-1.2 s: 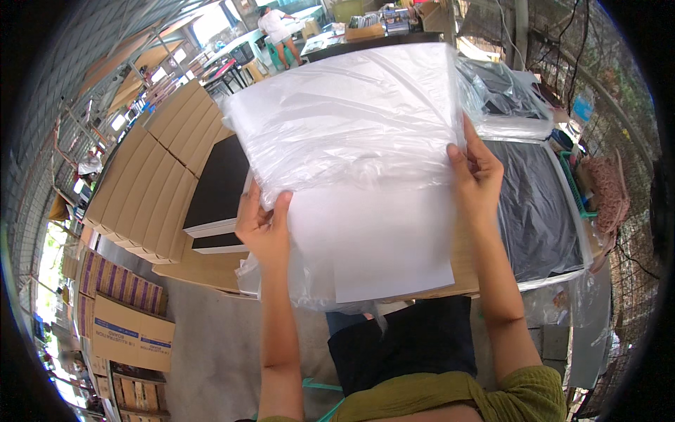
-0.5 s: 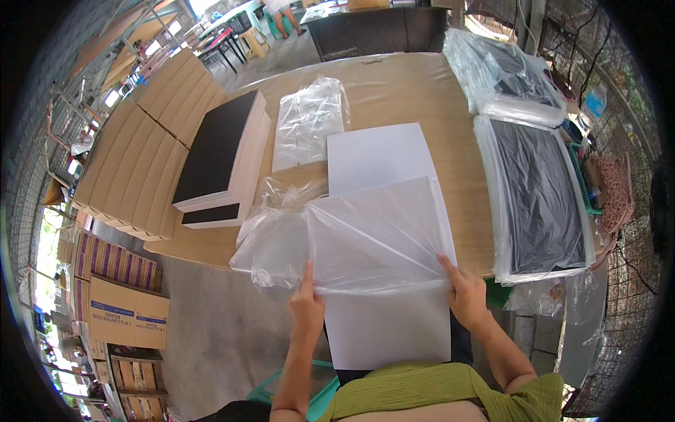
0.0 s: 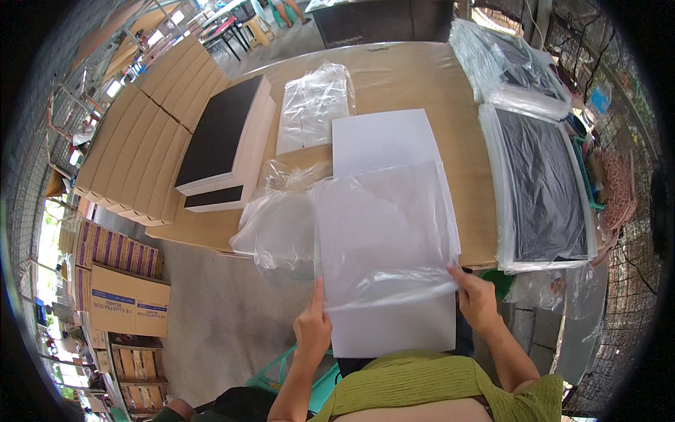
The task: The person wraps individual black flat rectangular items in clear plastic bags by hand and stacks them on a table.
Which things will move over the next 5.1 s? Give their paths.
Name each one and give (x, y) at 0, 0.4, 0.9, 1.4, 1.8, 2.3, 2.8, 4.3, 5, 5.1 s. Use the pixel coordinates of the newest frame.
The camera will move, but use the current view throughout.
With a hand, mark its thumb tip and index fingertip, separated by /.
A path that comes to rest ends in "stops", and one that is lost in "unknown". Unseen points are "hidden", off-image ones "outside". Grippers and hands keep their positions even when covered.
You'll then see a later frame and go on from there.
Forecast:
flat board with white face: (388, 264) (385, 264) (386, 262) (547, 184) (556, 191) (555, 194) (539, 187) stops
clear plastic bag: (384, 237) (383, 262) (384, 262) (547, 184) (554, 190) (553, 193) (539, 187) stops
clear plastic bag: hidden hidden hidden hidden hidden hidden hidden (291, 272) (320, 344) (319, 343)
left hand: (320, 316)/(317, 281) (325, 354)/(319, 329) (338, 360)/(337, 348) (480, 276)/(489, 277) (518, 261)/(526, 259) (515, 270)/(523, 265) (486, 282)/(496, 263) (252, 271)/(234, 266) (274, 365)/(304, 354) (274, 350)/(300, 341)
right hand: (459, 289)/(450, 268) (458, 340)/(450, 325) (462, 336)/(454, 328) (595, 277)/(595, 264) (591, 262)/(593, 253) (588, 265)/(590, 258) (609, 279)/(610, 274) (261, 253)/(256, 248) (388, 350)/(370, 354) (436, 343)/(411, 353)

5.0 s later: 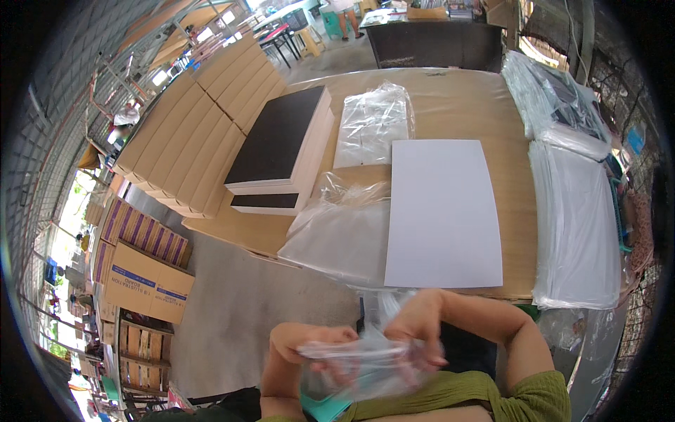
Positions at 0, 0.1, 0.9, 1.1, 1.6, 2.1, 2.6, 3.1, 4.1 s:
black and white flat board: (443, 211) (443, 211) (443, 211) (443, 211) (446, 212) (438, 221) (432, 259) (448, 155) (448, 267)
clear plastic bag: (367, 357) (367, 356) (420, 303) (433, 278) (441, 295) (435, 299) (439, 317) (458, 133) (457, 215)
left hand: (317, 372)/(347, 364) (319, 358)/(346, 352) (314, 257)/(337, 274) (325, 255)/(354, 259) (386, 284)/(383, 261) (368, 285)/(367, 259) (371, 298)/(369, 242) (345, 145)/(301, 96) (387, 281)/(379, 257)
right hand: (432, 368)/(411, 371) (476, 365)/(452, 372) (525, 317)/(504, 324) (529, 283)/(510, 274) (510, 278)/(510, 265) (497, 290)/(499, 283) (528, 286)/(530, 280) (578, 104)/(573, 103) (496, 277)/(517, 243)

